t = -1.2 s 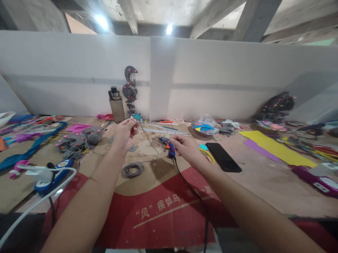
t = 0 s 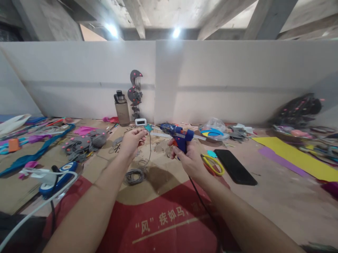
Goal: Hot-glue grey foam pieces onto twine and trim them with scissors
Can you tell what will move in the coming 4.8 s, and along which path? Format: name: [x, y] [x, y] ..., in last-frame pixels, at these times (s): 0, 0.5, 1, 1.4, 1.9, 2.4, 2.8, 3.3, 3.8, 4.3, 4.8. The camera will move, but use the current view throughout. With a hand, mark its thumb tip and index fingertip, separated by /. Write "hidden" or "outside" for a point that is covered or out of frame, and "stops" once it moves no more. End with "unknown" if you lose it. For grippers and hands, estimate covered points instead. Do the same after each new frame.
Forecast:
blue hot glue gun: [180, 136] [177, 137] [175, 138] [174, 139] [174, 140] [174, 140] [174, 140] [174, 140] [174, 141] [177, 137] [175, 154]

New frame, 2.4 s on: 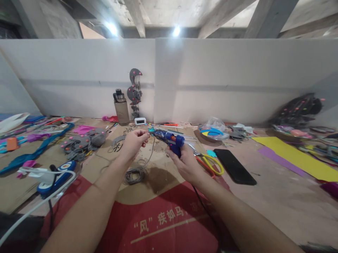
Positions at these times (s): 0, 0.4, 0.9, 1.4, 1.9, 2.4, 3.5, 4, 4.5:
teal foam star on grey twine: [152, 130] [151, 130] [151, 131] [152, 130] [145, 130] [151, 130] [161, 137] [161, 136] [158, 138]
blue hot glue gun: [173, 140] [173, 140] [173, 140] [174, 140] [176, 137] [174, 153] hidden hidden hidden
left hand: [151, 134]/[149, 136] [150, 134]/[149, 136] [150, 134]/[149, 136] [151, 134]/[149, 136] [145, 132]/[143, 134] [150, 133]/[148, 135] [159, 139]/[158, 141] [161, 138]/[159, 139] [158, 139]/[157, 142]
right hand: [169, 149]/[167, 142] [169, 149]/[167, 143] [169, 149]/[167, 143] [169, 149]/[167, 143] [172, 146]/[170, 143] [174, 146]/[178, 146] [160, 137]/[161, 142] [159, 138]/[161, 139] [164, 140]/[162, 142]

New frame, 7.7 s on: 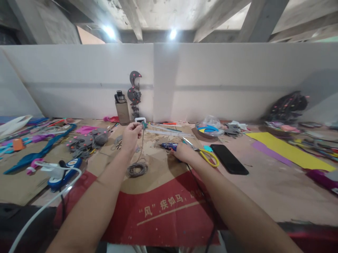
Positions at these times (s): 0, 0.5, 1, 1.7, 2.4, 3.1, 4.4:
blue hot glue gun: [170, 146] [173, 131] [168, 131] [166, 132] [166, 132] [166, 132] [170, 142]
right hand: [172, 152]/[176, 151] [172, 143]/[171, 138] [165, 141]/[164, 133] [163, 141]/[162, 134] [164, 141]/[163, 135] [164, 141]/[163, 136] [173, 146]/[175, 145]

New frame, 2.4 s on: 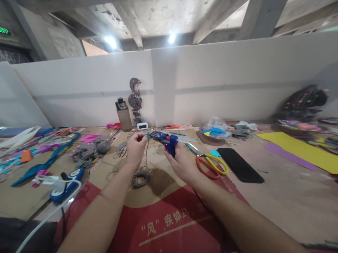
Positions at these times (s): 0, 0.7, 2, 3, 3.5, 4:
teal foam star on grey twine: [148, 136] [148, 135] [150, 135] [162, 141] [163, 142] [164, 145]
blue hot glue gun: [168, 139] [168, 139] [174, 147] hidden hidden hidden
left hand: [148, 136]/[147, 137] [147, 136]/[147, 137] [149, 134]/[147, 136] [159, 142]/[160, 142] [161, 143]/[161, 144] [164, 144]/[163, 145]
right hand: [166, 149]/[164, 142] [166, 149]/[165, 143] [176, 152]/[179, 151] [166, 142]/[166, 145] stops

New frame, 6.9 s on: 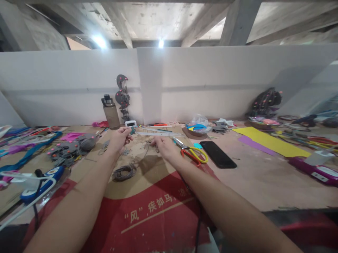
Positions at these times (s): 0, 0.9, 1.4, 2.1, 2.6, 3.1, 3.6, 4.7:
blue hot glue gun: [166, 137] [160, 126] [157, 128] [153, 132] stops
right hand: [155, 136]/[152, 144] [158, 138]/[159, 130] unknown

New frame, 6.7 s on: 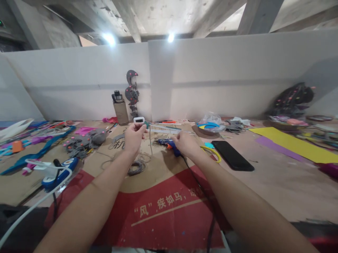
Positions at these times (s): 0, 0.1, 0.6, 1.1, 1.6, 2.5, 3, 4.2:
teal foam star on grey twine: [147, 126] [141, 122] [141, 122] [144, 124] [145, 125] [145, 125] [143, 124] [161, 130]
blue hot glue gun: [169, 144] [169, 142] [170, 121] [166, 124] [165, 125] [165, 125] [171, 121] [164, 141]
left hand: [147, 124]/[144, 125] [142, 122]/[139, 123] [142, 123]/[139, 123] [145, 123]/[143, 123] [146, 123]/[144, 123] [146, 124]/[144, 123] [144, 123]/[141, 124] [160, 131]/[159, 130]
right hand: [171, 137]/[175, 140] [170, 145]/[175, 146] [168, 134]/[167, 126] [165, 136]/[162, 132] [164, 136]/[162, 131] [163, 137]/[162, 132] [169, 130]/[169, 126] [165, 131]/[165, 133]

